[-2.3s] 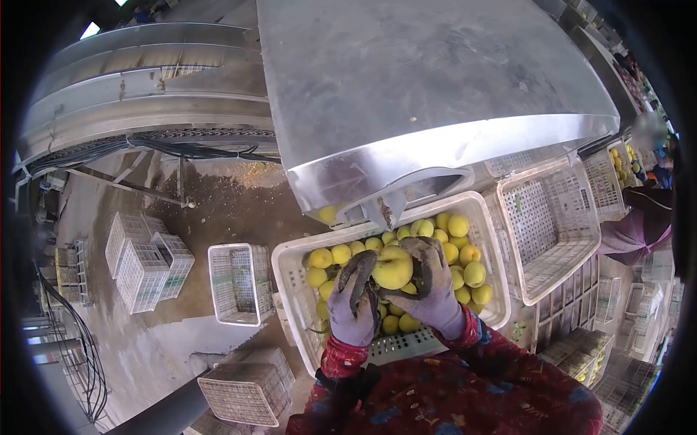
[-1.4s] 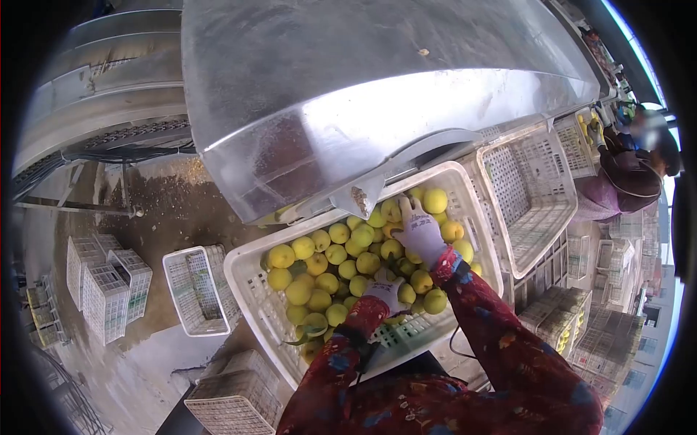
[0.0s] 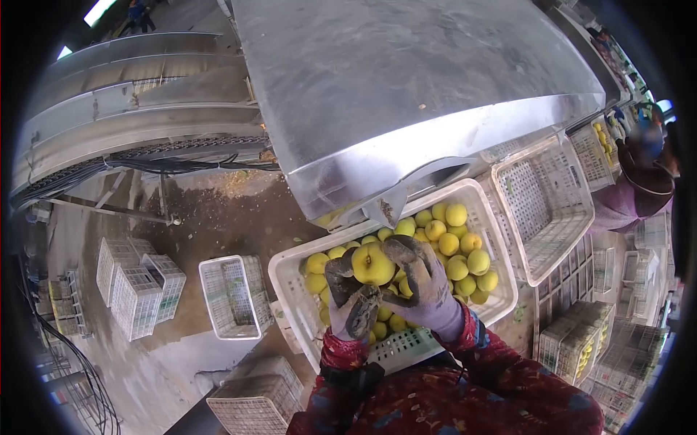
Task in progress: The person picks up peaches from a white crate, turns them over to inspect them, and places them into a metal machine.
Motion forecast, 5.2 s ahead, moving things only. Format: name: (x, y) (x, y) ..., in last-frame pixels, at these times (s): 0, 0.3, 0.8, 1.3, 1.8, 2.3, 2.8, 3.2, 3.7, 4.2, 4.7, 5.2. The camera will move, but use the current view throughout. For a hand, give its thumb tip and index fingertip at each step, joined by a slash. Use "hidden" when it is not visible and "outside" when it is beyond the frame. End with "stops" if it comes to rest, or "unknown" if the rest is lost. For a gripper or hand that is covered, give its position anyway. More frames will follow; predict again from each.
yellow-green peach: (372, 263) (391, 222) hidden hidden hidden hidden hidden hidden hidden hidden hidden hidden
yellow-green peach: hidden hidden hidden (392, 261) (387, 215) hidden hidden hidden hidden hidden hidden hidden
yellow peach: hidden hidden (395, 270) (366, 281) (350, 274) (370, 250) hidden hidden hidden hidden hidden hidden
yellow-green peach: hidden hidden hidden hidden hidden hidden hidden (379, 247) (389, 266) hidden hidden hidden
yellow-green peach: hidden hidden hidden hidden hidden hidden hidden hidden (365, 286) (347, 273) (388, 208) hidden
left hand: (368, 290)/(353, 259) (369, 278)/(359, 251) (411, 294)/(405, 274) (375, 288)/(366, 268) (344, 293)/(334, 251) (366, 273)/(350, 237) (359, 283)/(352, 267) (372, 324)/(369, 307) (356, 283)/(364, 265) (341, 292)/(321, 249) (339, 280)/(322, 248) (366, 320)/(363, 299)
right hand: (377, 294)/(388, 247) (383, 253)/(408, 209) (426, 232)/(429, 222) (400, 275)/(398, 244) (383, 236)/(403, 197) (372, 275)/(386, 233) (400, 209)/(418, 182) (377, 261)/(386, 233) (391, 296)/(404, 249) (392, 209)/(412, 174) (376, 217)/(397, 182) (398, 281)/(396, 262)

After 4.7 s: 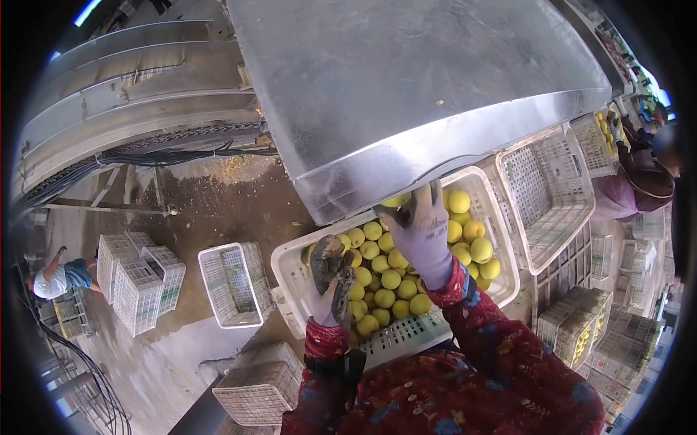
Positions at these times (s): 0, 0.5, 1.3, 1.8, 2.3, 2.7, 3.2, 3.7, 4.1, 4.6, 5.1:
yellow-green peach: hidden hidden (366, 313) (367, 311) (367, 280) (367, 244) hidden hidden hidden hidden hidden
yellow-green peach: hidden hidden hidden hidden hidden hidden hidden hidden (381, 262) (390, 290) hidden
yellow-green peach: hidden hidden hidden hidden hidden hidden hidden hidden (348, 283) (349, 317) (347, 267)
left hand: (345, 274)/(326, 241) (369, 308)/(366, 286) (364, 295)/(344, 259) (364, 291)/(341, 242) (355, 256)/(362, 234) (352, 262)/(361, 236) (331, 251)/(356, 249) (395, 284)/(398, 264) (340, 286)/(346, 271) (375, 305)/(365, 273) (345, 284)/(329, 239)
right hand: (382, 210)/(404, 174) (401, 268)/(398, 249) (398, 314)/(422, 266) (402, 241)/(419, 193) (381, 211)/(403, 174) (398, 271)/(395, 230) (385, 207)/(394, 173) (397, 259)/(386, 239) (385, 277)/(381, 243) (393, 324)/(416, 271) (378, 200)/(400, 166)

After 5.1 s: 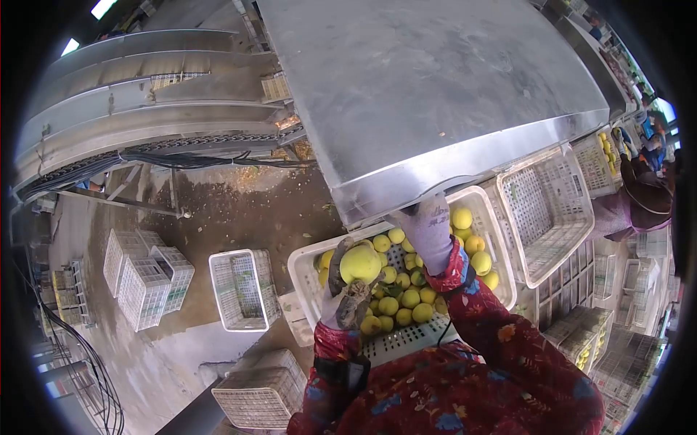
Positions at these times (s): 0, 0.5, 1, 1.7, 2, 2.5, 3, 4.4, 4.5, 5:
yellow-green peach: (360, 265) (399, 239) hidden hidden hidden hidden hidden hidden hidden hidden
yellow-green peach: hidden hidden hidden (380, 267) (378, 263) (395, 232) hidden hidden hidden hidden
golden yellow peach: hidden hidden hidden (378, 301) (378, 301) (378, 291) (374, 252) hidden hidden hidden
yellow peach: hidden hidden hidden hidden hidden hidden hidden (350, 266) (367, 268) (364, 265)
left hand: (359, 279)/(346, 242) (374, 268)/(370, 238) (367, 295)/(364, 280) (383, 280)/(374, 251) (378, 279)/(369, 245) (360, 268)/(364, 243) (358, 257)/(369, 234) (355, 271)/(340, 254) (368, 275)/(357, 255) (353, 274)/(373, 271)
right hand: (389, 212)/(409, 183) (393, 264)/(412, 226) (397, 263)/(405, 245) (407, 288)/(425, 251) (393, 211)/(411, 183) (392, 255)/(414, 218) (395, 281)/(404, 233) (402, 256)/(396, 248) (404, 265)/(402, 253) (393, 205)/(413, 181)

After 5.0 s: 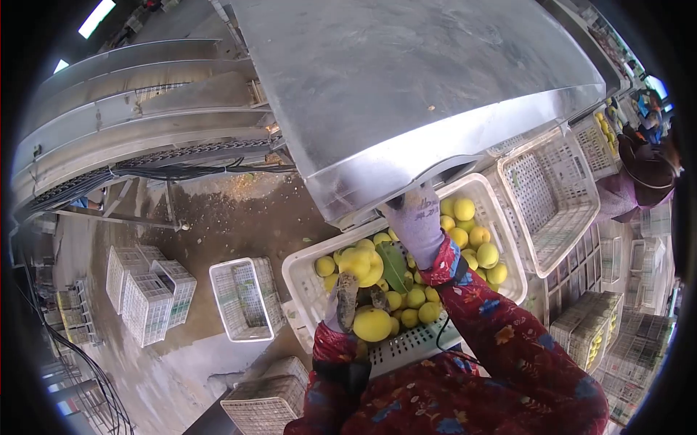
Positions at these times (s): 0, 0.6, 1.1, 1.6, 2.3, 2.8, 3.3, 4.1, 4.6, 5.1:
yellow peach: (360, 266) (393, 248) hidden hidden hidden hidden hidden hidden hidden hidden
yellow peach: (371, 324) (373, 323) (381, 273) (402, 226) hidden hidden hidden hidden hidden hidden
left hand: (348, 277)/(371, 272) (352, 256)/(393, 265) (326, 248)/(348, 237) (369, 265)/(360, 238) (361, 263)/(338, 258) (351, 276)/(362, 256) (362, 279)/(346, 244) (373, 284)/(358, 266) (361, 281)/(347, 269) (364, 293)/(351, 257)
right hand: (387, 199)/(407, 169) (394, 274)/(404, 225) (389, 295)/(387, 252) (394, 248)/(416, 207) (382, 258)/(379, 244) (393, 282)/(404, 241) (395, 269)/(406, 222) (393, 201)/(403, 178) (387, 274)/(391, 252) (399, 265)/(413, 224)

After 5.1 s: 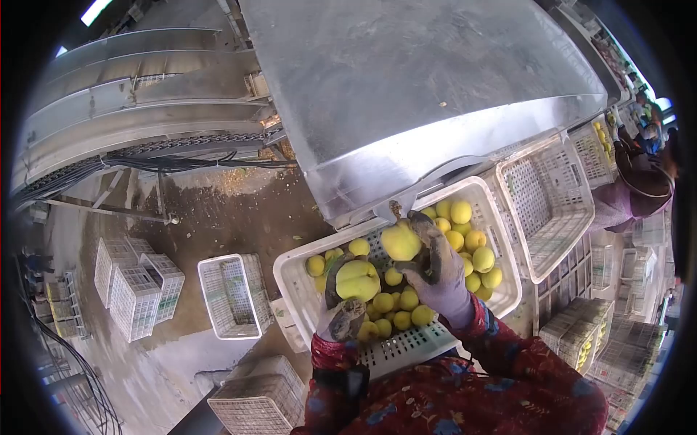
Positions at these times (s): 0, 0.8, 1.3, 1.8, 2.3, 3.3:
golden yellow peach: (354, 266) (354, 266) (355, 271) (356, 278) (356, 270) (394, 203)
green leaf sprig: (335, 262) (335, 262) (349, 282) (369, 308) (333, 235) (225, 280)
left hand: (360, 296)/(347, 258) (326, 271)/(322, 263) (367, 278)/(350, 257) (358, 295)/(346, 269) (366, 297)/(334, 251) (241, 326)/(213, 312)
right hand: (398, 268)/(414, 226) (389, 204)/(411, 171) (374, 265)/(374, 249) (394, 297)/(406, 259) (396, 236)/(423, 192) (392, 220)/(410, 180)

